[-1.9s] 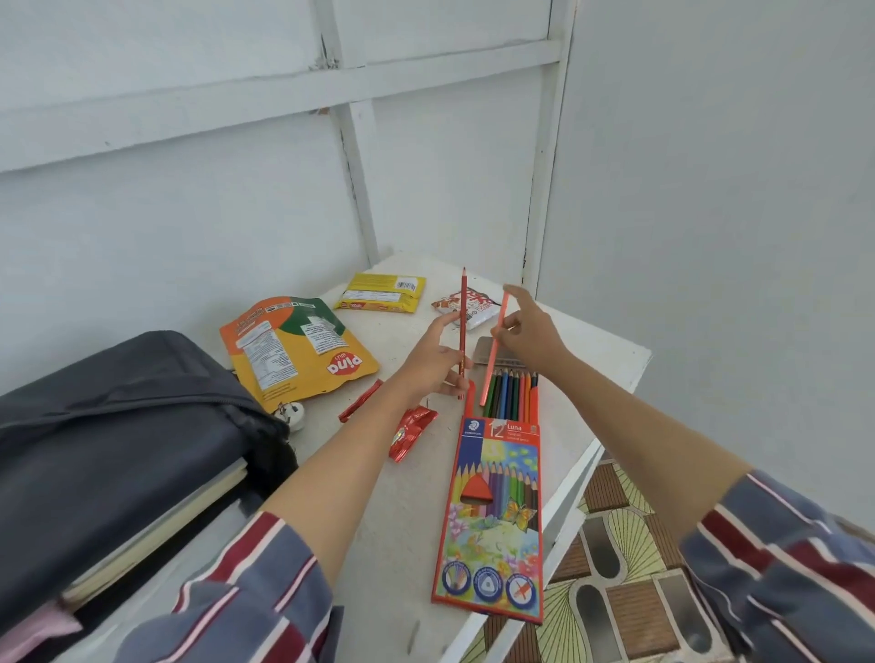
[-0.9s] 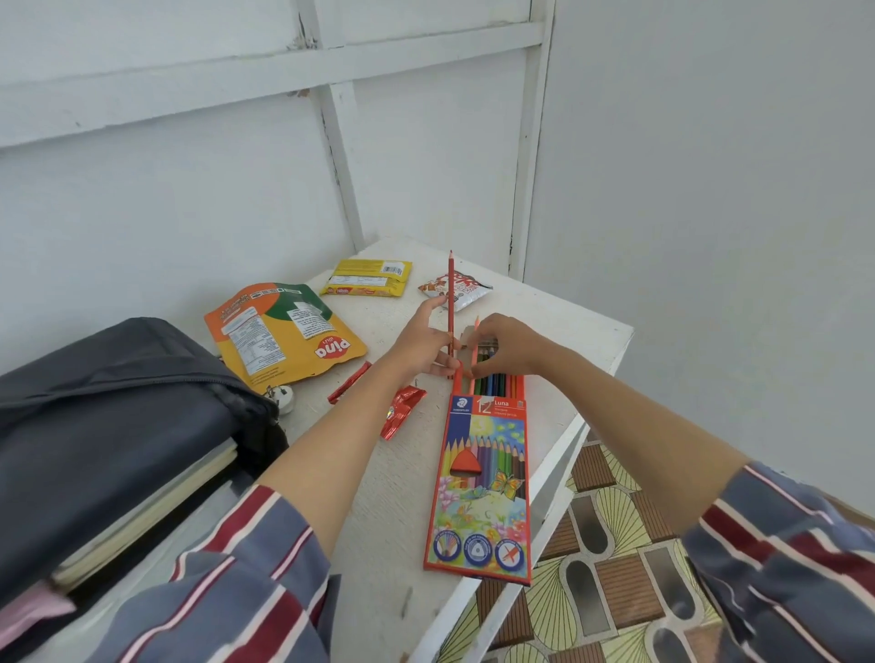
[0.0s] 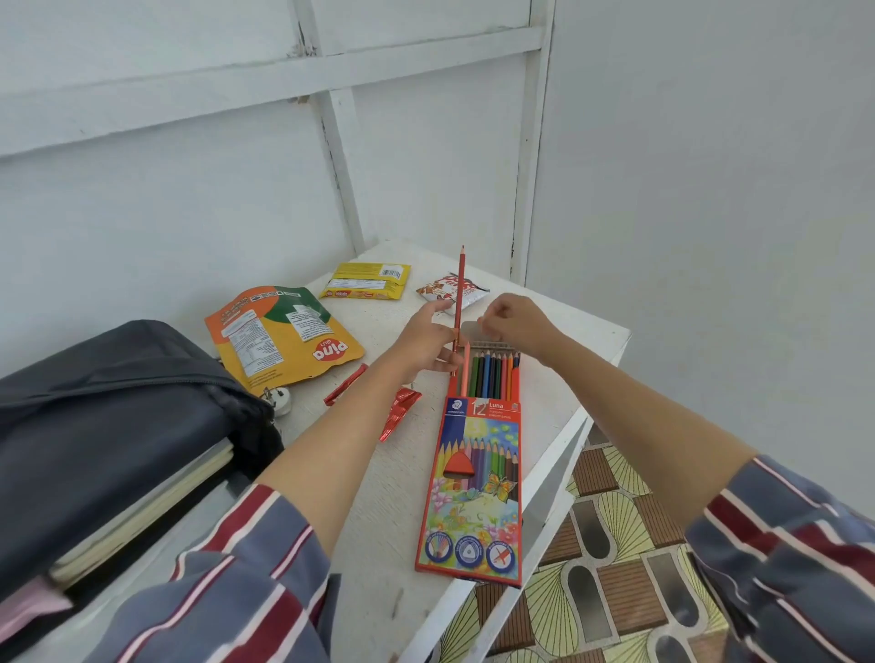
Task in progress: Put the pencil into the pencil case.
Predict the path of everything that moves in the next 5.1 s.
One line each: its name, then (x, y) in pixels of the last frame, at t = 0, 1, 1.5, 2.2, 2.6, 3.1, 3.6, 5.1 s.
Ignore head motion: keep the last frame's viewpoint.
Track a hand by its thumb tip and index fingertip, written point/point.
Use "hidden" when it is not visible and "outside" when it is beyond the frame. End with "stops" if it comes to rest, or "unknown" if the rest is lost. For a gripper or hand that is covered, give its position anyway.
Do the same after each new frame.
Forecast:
red colored pencil: (459, 303) (476, 317) (469, 361) (464, 373) hidden hidden hidden hidden
left hand: (453, 336)/(452, 305) (451, 377)/(456, 334) (448, 379)/(456, 351) (450, 380)/(454, 352) (442, 356)/(439, 333) (235, 327)/(232, 301) outside outside
right hand: (480, 320)/(484, 322) (474, 310)/(483, 260) (463, 357)/(465, 334) (459, 381)/(457, 348) (460, 348)/(457, 324) (278, 331)/(276, 304) outside outside

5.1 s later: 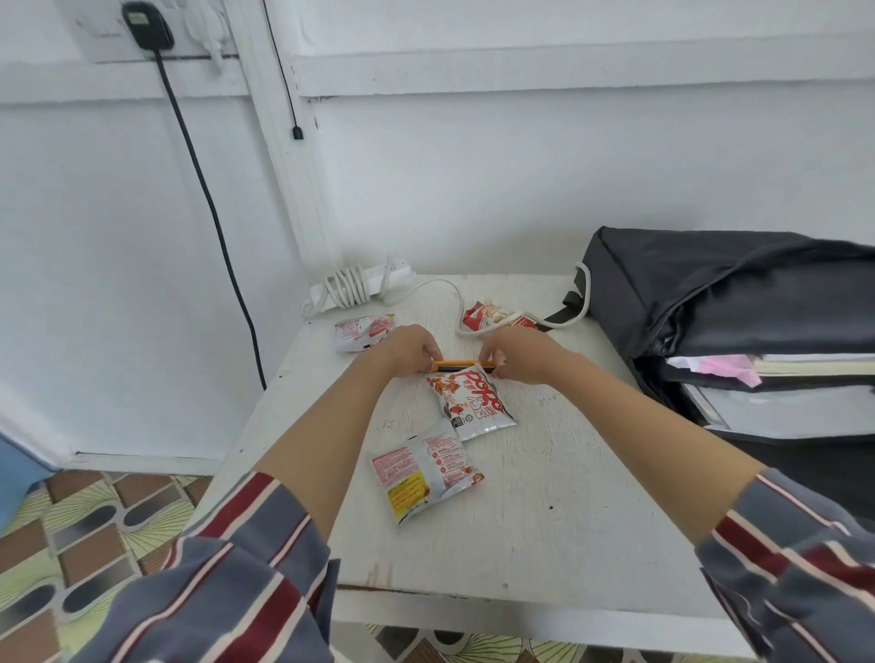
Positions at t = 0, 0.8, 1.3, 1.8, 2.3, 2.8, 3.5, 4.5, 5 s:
yellow pencil: (457, 364) (453, 335) (447, 283) (641, 212) outside outside outside outside outside
black pencil: (457, 369) (444, 355) (479, 321) (727, 230) outside outside outside outside hidden
left hand: (430, 361)/(440, 359) (431, 354)/(433, 348) (446, 299)/(449, 292) (668, 240)/(671, 228) outside outside outside outside outside
right hand: (494, 369)/(481, 360) (499, 336)/(497, 329) (520, 265)/(519, 261) (752, 190)/(762, 171) outside outside outside outside outside

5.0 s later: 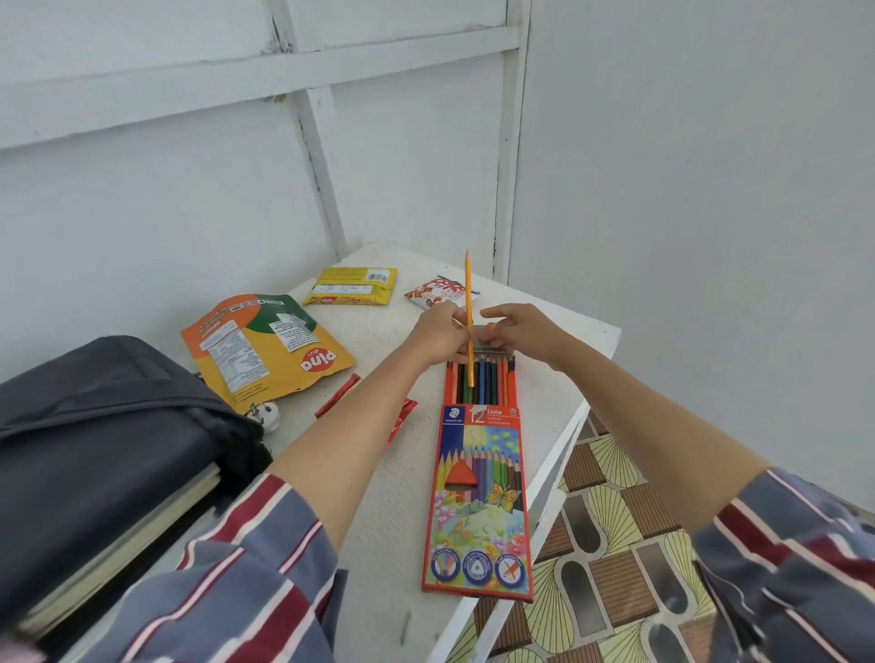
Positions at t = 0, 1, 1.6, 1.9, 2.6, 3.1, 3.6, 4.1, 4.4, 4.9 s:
yellow pencil: (469, 319) (473, 362) (472, 374) (472, 375) (473, 376) (468, 379) (469, 380) (464, 385) (464, 385) hidden
left hand: (470, 329)/(469, 321) (479, 363)/(483, 336) (478, 363)/(479, 343) (473, 367)/(472, 330) (474, 361)/(478, 339) (471, 372)/(470, 354) (470, 370)/(479, 354) (464, 356)/(469, 338) (455, 350)/(455, 322) (464, 358)/(462, 357)
right hand: (485, 336)/(479, 317) (486, 339)/(480, 320) (503, 349)/(486, 327) (495, 363)/(485, 333) (479, 369)/(482, 352) (476, 375)/(474, 358) (473, 383)/(478, 357) (477, 370)/(483, 357) (507, 347)/(507, 318) (497, 361)/(495, 353)

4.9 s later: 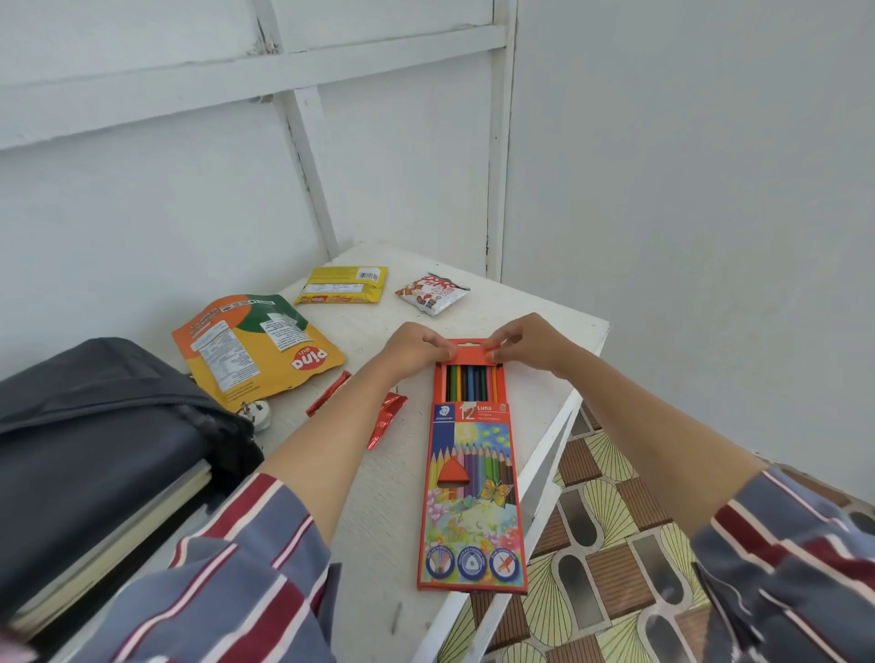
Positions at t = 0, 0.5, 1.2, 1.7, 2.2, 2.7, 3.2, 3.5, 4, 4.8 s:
colored pencil box: (472, 468) (474, 461) (435, 409) (435, 410) (425, 417) (425, 414) (425, 417) (429, 415) (430, 421) (442, 425)
left hand: (453, 353)/(452, 352) (465, 418)/(459, 353) (470, 393)/(443, 345) (475, 428)/(447, 354) (477, 425)/(449, 352) (475, 428)/(445, 351) (475, 427)/(447, 354) (477, 425)/(448, 353) (481, 421)/(447, 348) (488, 396)/(430, 343)
right hand: (487, 355)/(485, 348) (488, 360)/(481, 345) (517, 369)/(535, 370) (512, 371)/(512, 360) (482, 387)/(480, 365) (480, 378)/(469, 348) (477, 377)/(462, 356) (490, 376)/(482, 366) (490, 375)/(471, 375) (483, 359)/(475, 337)

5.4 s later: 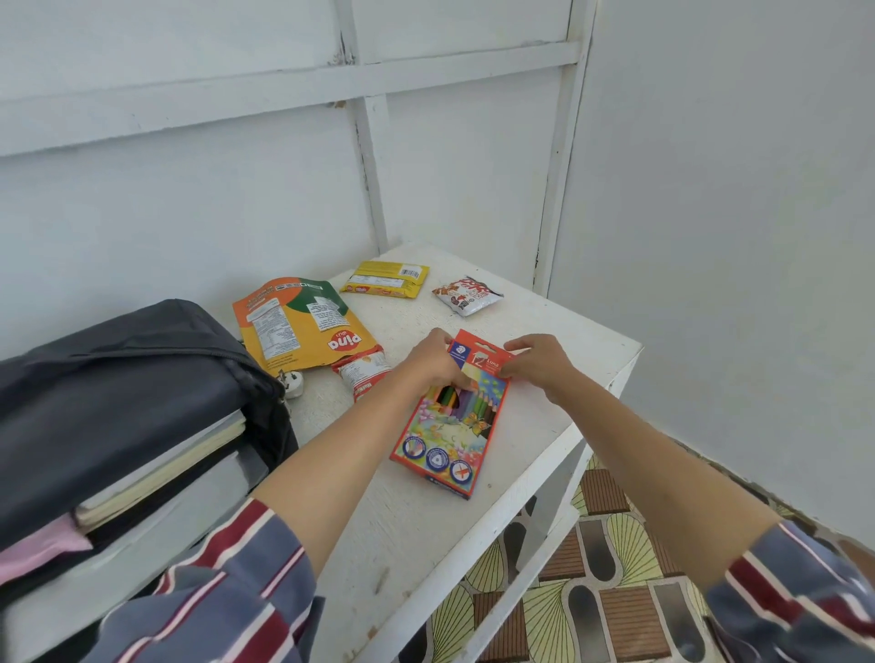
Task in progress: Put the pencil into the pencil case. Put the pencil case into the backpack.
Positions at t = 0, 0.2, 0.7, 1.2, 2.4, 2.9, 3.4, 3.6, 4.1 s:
colored pencil box: (457, 413) (457, 405) (440, 388) (358, 478) (138, 568) (167, 546) (138, 565) (131, 553) (111, 494)
black backpack: (134, 472) (134, 472) (134, 472) (134, 472) (144, 498) (139, 501) (131, 503) (123, 508) (112, 515)
left hand: (475, 388)/(451, 341) (477, 381)/(466, 332) (465, 360)/(479, 325) (376, 408)/(385, 378) (36, 533)/(78, 461) (69, 551)/(103, 484) (59, 525)/(69, 449) (45, 518)/(51, 434) (17, 496)/(33, 418)
right hand: (498, 373)/(504, 352) (490, 366)/(490, 343) (498, 337)/(476, 317) (421, 403)/(392, 381) (285, 477)/(276, 441) (301, 471)/(292, 431) (283, 475)/(281, 438) (279, 469)/(284, 428) (157, 470)/(202, 418)

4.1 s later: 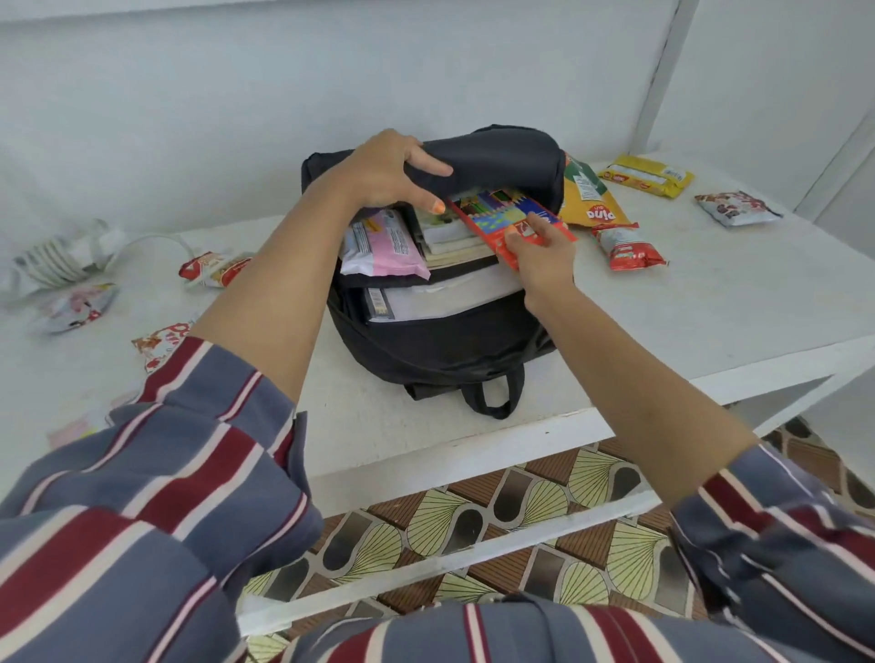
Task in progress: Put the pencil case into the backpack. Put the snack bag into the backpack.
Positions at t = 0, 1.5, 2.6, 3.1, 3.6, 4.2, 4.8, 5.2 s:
colored pencil box: (509, 221) (485, 212) (484, 210) (477, 227) (477, 227) hidden hidden hidden
black backpack: (437, 267) (443, 271) (442, 273) (439, 273) (426, 253) stops
orange and green snack bag: (588, 195) (588, 195) (588, 195) (588, 195) (588, 195) (588, 195) (573, 190) (580, 174)
left hand: (443, 210)/(451, 170) (442, 198)/(451, 167) (438, 208)/(448, 178) (442, 251)/(447, 244) (552, 118)/(542, 126) (594, 169)/(579, 161) (555, 205)/(528, 179) (567, 182)/(529, 177)
right hand: (503, 233)/(527, 215) (485, 243)/(492, 228) (495, 237)/(487, 204) (534, 249)/(512, 237) (613, 222)/(596, 212) (651, 194)/(643, 173) (597, 196)/(591, 173) (603, 183)/(599, 154)

